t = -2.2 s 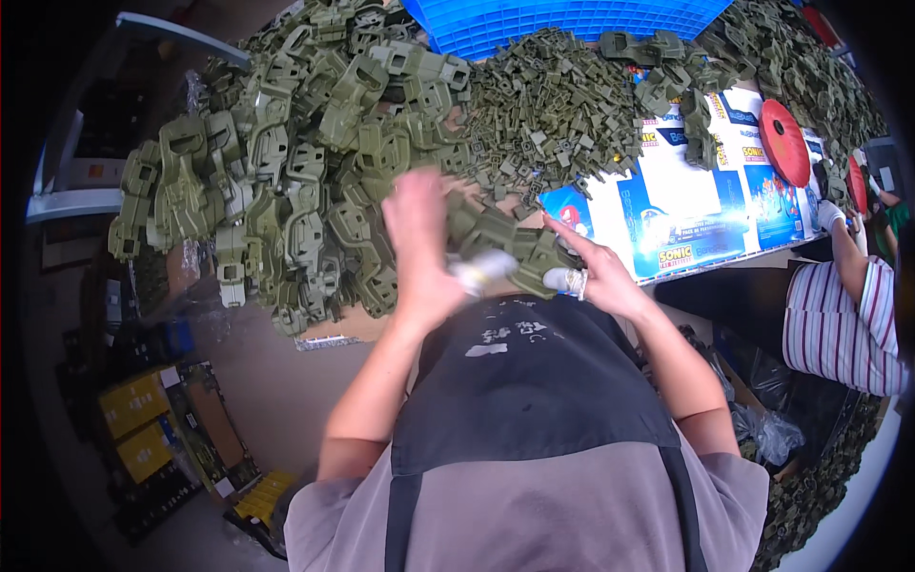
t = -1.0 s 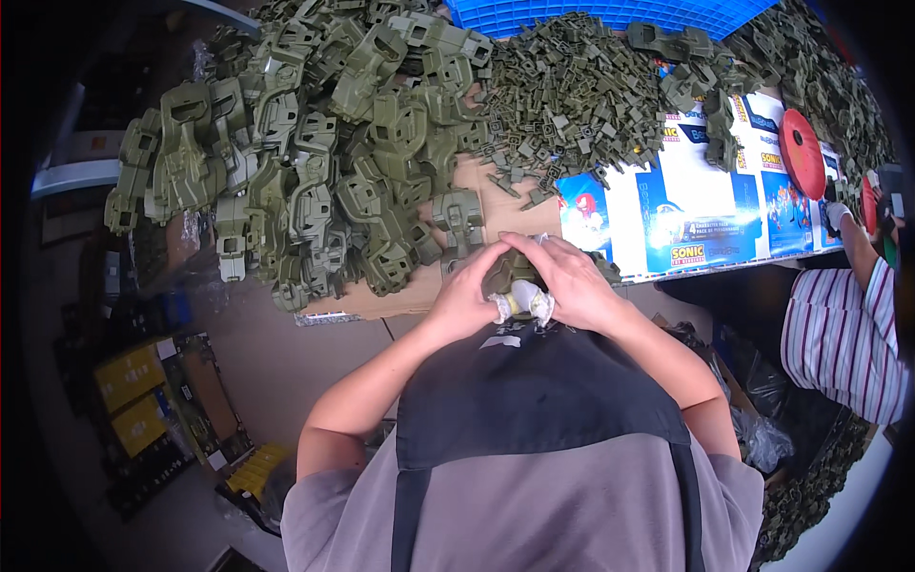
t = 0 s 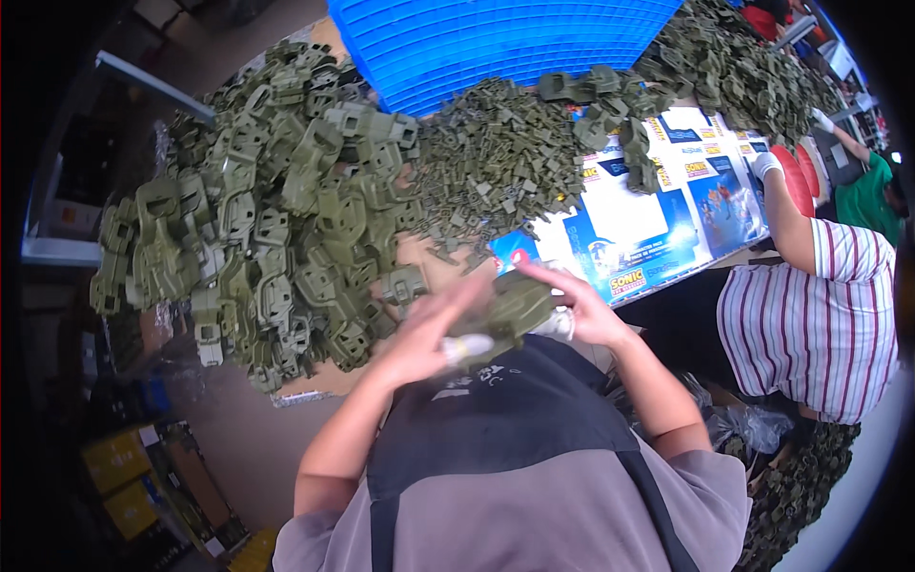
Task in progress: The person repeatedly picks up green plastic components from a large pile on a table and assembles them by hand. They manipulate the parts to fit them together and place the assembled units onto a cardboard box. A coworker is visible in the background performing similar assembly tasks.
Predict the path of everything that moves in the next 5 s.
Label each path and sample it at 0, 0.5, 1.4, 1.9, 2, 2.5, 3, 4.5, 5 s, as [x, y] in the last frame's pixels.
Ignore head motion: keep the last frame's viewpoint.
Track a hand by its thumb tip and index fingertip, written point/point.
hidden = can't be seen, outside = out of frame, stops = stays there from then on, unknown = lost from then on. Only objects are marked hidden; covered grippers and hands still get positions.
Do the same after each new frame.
assembled green toy car body: [508, 312] [571, 267] [646, 204] stops
green toy car shell: hidden hidden [431, 230] [374, 304] [336, 307] [408, 314] [434, 322] [446, 323] [456, 329]
green toy car chassis: hidden hidden [452, 182] [473, 273] [466, 295] [466, 312] stops
left hand: [478, 349]/[466, 268] [490, 297]/[463, 221] [445, 290]/[424, 229] [387, 348]/[345, 288] [355, 334]/[341, 288] [401, 293]/[398, 279] [451, 315]/[451, 280] [440, 294]/[447, 290] [453, 304]/[453, 296]
right hand: [532, 329]/[520, 265] [599, 293]/[610, 261] [442, 292]/[478, 215] [506, 319]/[490, 246] [515, 320]/[484, 272] [492, 238]/[489, 231] [484, 294]/[471, 280] [511, 350]/[475, 349] [504, 366]/[472, 360]

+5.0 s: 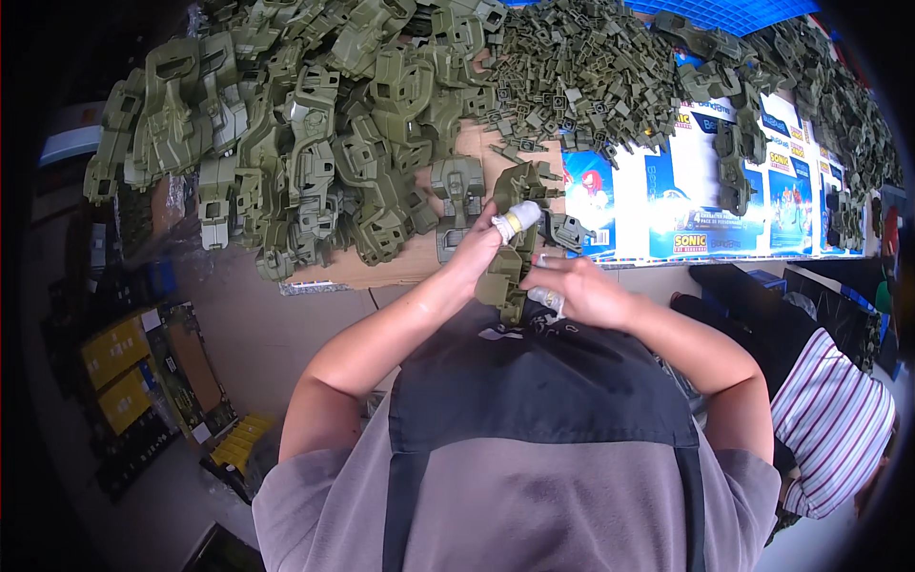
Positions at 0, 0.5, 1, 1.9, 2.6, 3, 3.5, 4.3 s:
green toy car shell: [515, 240] [462, 186] [480, 176] [538, 267] [537, 254] [576, 220] [610, 220] [721, 196]
green toy car chassis: [563, 229] [591, 151] [503, 192] [541, 266] [542, 251] [584, 220] [626, 222] [721, 196]
left hand: [519, 210]/[517, 201] [449, 163]/[456, 146] [498, 168]/[477, 134] [520, 281]/[553, 225] [516, 275]/[529, 217] [558, 267]/[516, 143] [545, 263]/[514, 133] [267, 64]/[166, 57]
right hand: [558, 295]/[526, 280] [592, 224]/[601, 172] [556, 224]/[545, 189] [563, 276]/[559, 234] [552, 267]/[527, 198] [592, 229]/[607, 145] [664, 256]/[693, 180] [719, 223]/[731, 230]

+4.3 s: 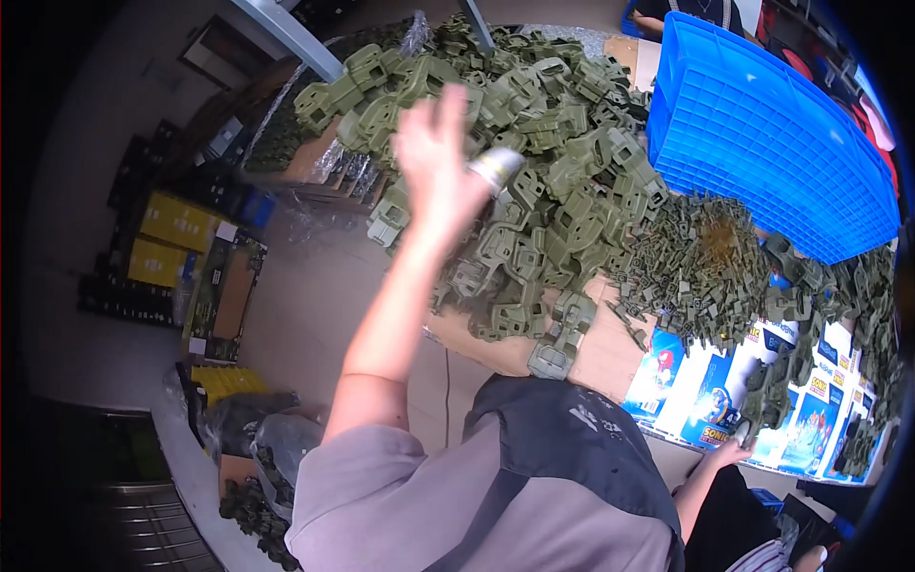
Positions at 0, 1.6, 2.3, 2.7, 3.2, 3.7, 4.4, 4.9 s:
green toy car shell: [758, 405] [762, 379] stops
green toy car chassis: [758, 405] [762, 379] stops
green toy car shell: hidden [539, 296] [580, 323] [586, 351] [619, 369] [606, 379] [602, 355] [623, 385]
green toy car chassis: hidden [625, 342] [633, 375] stops
left hand: [517, 157]/[458, 89] [532, 279]/[549, 283] [613, 276]/[619, 281] [618, 322]/[621, 313] [638, 380]/[654, 351] [617, 392]/[641, 372] [603, 324]/[616, 345] [647, 365]/[648, 371]
right hand: [746, 428]/[754, 436] [616, 397]/[636, 345] [655, 387]/[658, 383] [649, 414]/[655, 399] [676, 398]/[672, 371] [655, 403]/[648, 380] [711, 366]/[719, 358] [635, 439]/[624, 420]

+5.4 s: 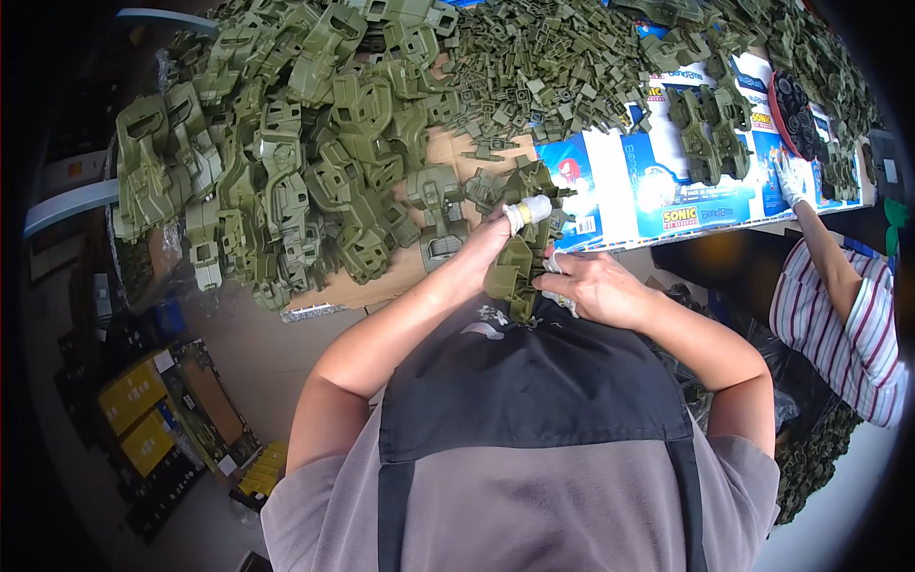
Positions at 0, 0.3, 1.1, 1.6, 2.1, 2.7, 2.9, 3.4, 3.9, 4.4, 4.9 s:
green toy car shell: [525, 240] [510, 237] [469, 166] [545, 213] [544, 269] [531, 272] [534, 247] [531, 240] [542, 248] [546, 248] [572, 268]
green toy car chassis: [489, 190] [489, 190] [496, 194] [547, 212] [542, 264] [531, 267] [534, 244] [528, 237] [540, 243] [545, 243] [560, 263]
left hand: [532, 203]/[550, 209] [508, 202]/[521, 201] [495, 179]/[452, 143] [534, 226]/[543, 144] [517, 272]/[554, 225] [515, 269]/[555, 223] [511, 265]/[522, 177] [492, 273]/[479, 217] [503, 264]/[504, 209] [503, 247]/[494, 186] [516, 242]/[525, 195]
right hand: [572, 292]/[544, 284] [554, 288]/[530, 273] [525, 243]/[538, 170] [570, 242]/[576, 178] [564, 269]/[551, 234] [558, 269]/[550, 233] [577, 262]/[571, 222] [499, 263]/[483, 206] [533, 249]/[501, 196] [525, 232]/[490, 175] [575, 261]/[567, 195]

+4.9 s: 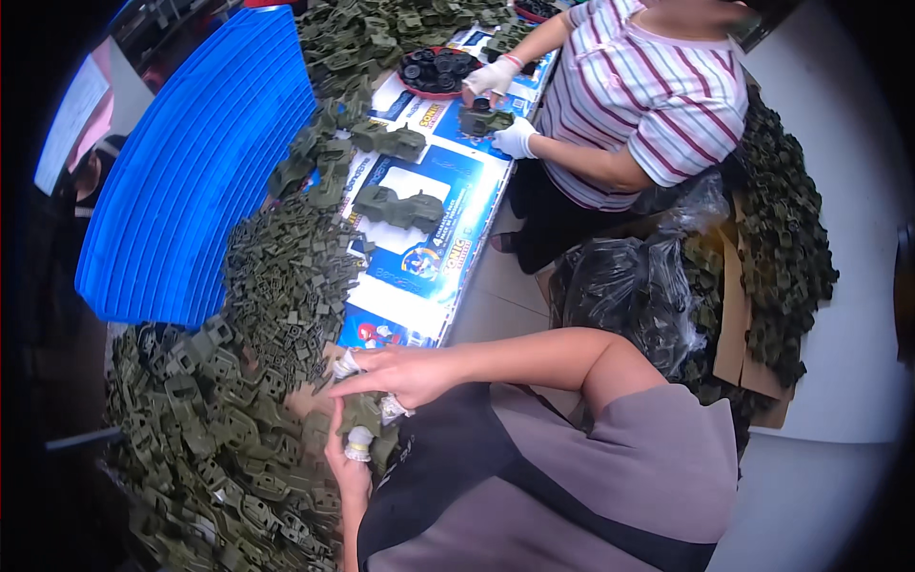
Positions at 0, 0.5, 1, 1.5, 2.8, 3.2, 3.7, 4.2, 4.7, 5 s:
green toy car shell: [369, 422] [389, 424] [442, 210] [380, 219] [367, 231] stops
green toy car chassis: [369, 422] [389, 424] [442, 210] [380, 219] [367, 231] stops
green toy car shell: hidden hidden hidden [167, 548] [316, 458] [337, 449] [360, 451] [370, 461] [337, 453] [337, 442]
small green plastic insert: hidden hidden hidden hidden hidden [335, 385] [354, 403] [364, 419] [326, 407] [306, 399]
left hand: [361, 426]/[339, 396] [390, 459]/[346, 433] [251, 493]/[207, 505] [196, 562]/[177, 560] [285, 468]/[305, 439] [313, 441]/[309, 425] [364, 436]/[350, 411] [371, 445]/[360, 428] [306, 446]/[306, 434] [308, 438]/[322, 419]
right hand: [390, 401]/[331, 390] [430, 404]/[388, 372] [468, 234]/[465, 211] [432, 257]/[408, 227] [380, 346]/[351, 347] [361, 385]/[338, 382] [368, 401]/[355, 398] [378, 411]/[362, 415] [332, 352]/[321, 353] [342, 364]/[327, 359]

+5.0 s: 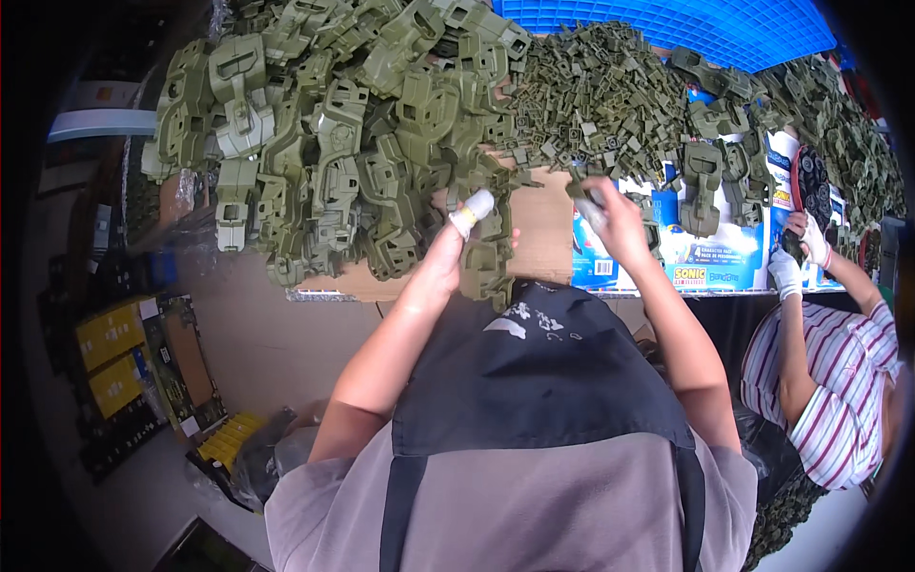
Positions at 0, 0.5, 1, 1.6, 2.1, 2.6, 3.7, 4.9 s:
green toy car shell: [486, 236] [536, 256] [518, 230] [533, 221] [532, 221] [535, 298] [527, 279] [586, 257]
green toy car chassis: [642, 223] [642, 223] [642, 223] [557, 211] [542, 209] [538, 295] [529, 276] [605, 252]
small green plastic insert: [520, 180] [573, 214] hidden hidden hidden hidden hidden hidden
small green plastic insert: [576, 186] [547, 282] hidden hidden hidden hidden hidden hidden
left hand: [478, 202]/[499, 204] [544, 223]/[551, 219] [497, 195]/[529, 209] [548, 202]/[530, 163] [519, 213]/[470, 162] [529, 302]/[559, 255] [507, 305]/[512, 249] [543, 296]/[537, 189]
right hand: [580, 210]/[580, 191] [576, 309]/[546, 295] [603, 276]/[614, 226] [562, 274]/[584, 216] [578, 260]/[574, 219] [570, 309]/[567, 260] [521, 301]/[515, 232] [621, 297]/[644, 231]

